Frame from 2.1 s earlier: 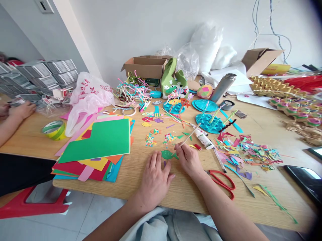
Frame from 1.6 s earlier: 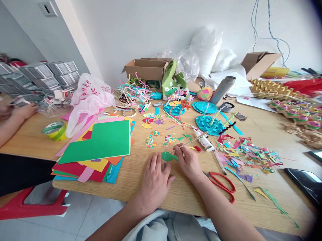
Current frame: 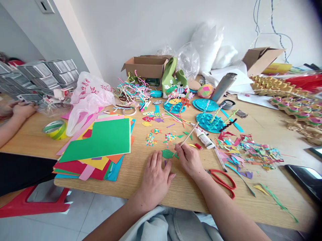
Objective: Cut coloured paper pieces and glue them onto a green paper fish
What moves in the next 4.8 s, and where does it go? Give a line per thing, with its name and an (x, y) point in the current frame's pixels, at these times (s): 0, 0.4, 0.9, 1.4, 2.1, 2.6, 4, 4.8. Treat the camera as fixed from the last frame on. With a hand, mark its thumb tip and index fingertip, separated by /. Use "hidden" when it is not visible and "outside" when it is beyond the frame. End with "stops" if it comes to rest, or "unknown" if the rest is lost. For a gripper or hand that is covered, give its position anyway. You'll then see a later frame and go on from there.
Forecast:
thin wooden stick: (187, 139) (186, 138) (190, 139) (188, 140) (183, 141) (197, 131) (186, 140) (192, 139)

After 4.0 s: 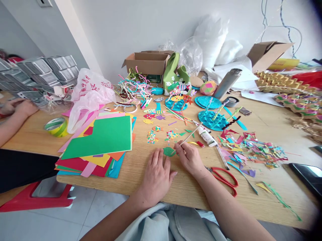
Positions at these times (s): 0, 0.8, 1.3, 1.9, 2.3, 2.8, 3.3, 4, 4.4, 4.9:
thin wooden stick: (188, 138) (195, 136) (191, 138) (191, 139) (200, 134) (191, 136) (225, 150) (208, 177) (209, 185) (206, 183)
left hand: (174, 171)/(169, 159) (174, 172)/(168, 158) (174, 172)/(168, 159) (174, 172)/(168, 159) (175, 172)/(169, 159) (174, 171)/(169, 159) (173, 169)/(169, 160) (172, 166)/(169, 161) (170, 164)/(170, 161) (154, 160)/(156, 155)
right hand: (176, 145)/(175, 151) (178, 143)/(176, 149) (175, 144)/(173, 149) (174, 144)/(172, 149) (182, 141)/(179, 146) (179, 142)/(178, 149) (201, 138)/(195, 133) (199, 163)/(190, 156) (202, 172)/(192, 164) (179, 183)/(174, 173)

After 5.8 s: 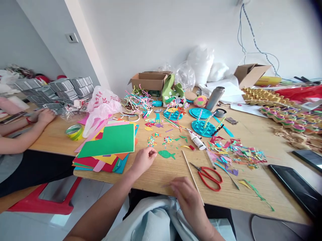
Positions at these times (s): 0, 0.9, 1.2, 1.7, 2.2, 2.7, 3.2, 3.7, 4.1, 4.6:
green paper fish: (165, 154) (164, 168) (162, 181) (165, 189) (161, 162) (156, 125) (160, 130) (155, 126) (158, 129) (156, 127)
purple paper strip: (164, 186) (173, 189) (176, 203) (175, 206) (191, 168) (179, 134) (189, 168) (162, 135) (163, 136) (164, 137)
left hand: (155, 154)/(156, 155) (153, 167)/(154, 167) (155, 190)/(152, 203) (162, 196)/(164, 198) (158, 171)/(156, 170) (152, 128)/(151, 129) (158, 133)/(156, 133) (151, 129)/(149, 130) (154, 133)/(152, 132) (154, 130)/(152, 131)
right hand: (175, 185)/(169, 185) (176, 182)/(174, 187) (178, 191)/(175, 196) (178, 195)/(177, 201) (200, 168)/(197, 166) (184, 135)/(184, 134) (196, 171)/(192, 169) (166, 137)/(162, 134) (168, 140)/(161, 134) (166, 137)/(164, 138)

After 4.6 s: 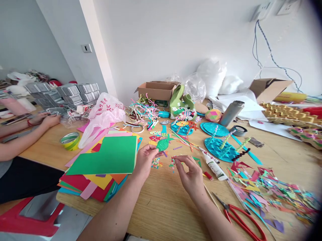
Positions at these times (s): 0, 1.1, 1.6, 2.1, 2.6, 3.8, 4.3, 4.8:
green paper fish: (163, 144) (168, 147) (172, 153) (173, 157) stops
purple paper strip: (173, 159) (174, 155) (182, 150) (182, 150) (168, 158) stops
left hand: (161, 150)/(158, 150) (167, 153)/(162, 152) (169, 156)/(167, 156) (171, 160)/(171, 158) (169, 157)/(170, 157) (170, 158)/(171, 158) stops
right hand: (176, 160)/(173, 161) (175, 159)/(173, 162) (182, 155)/(180, 156) (183, 155)/(181, 156) (169, 163)/(170, 168) (169, 163)/(170, 168) (169, 162)/(171, 169) (170, 162)/(171, 170)

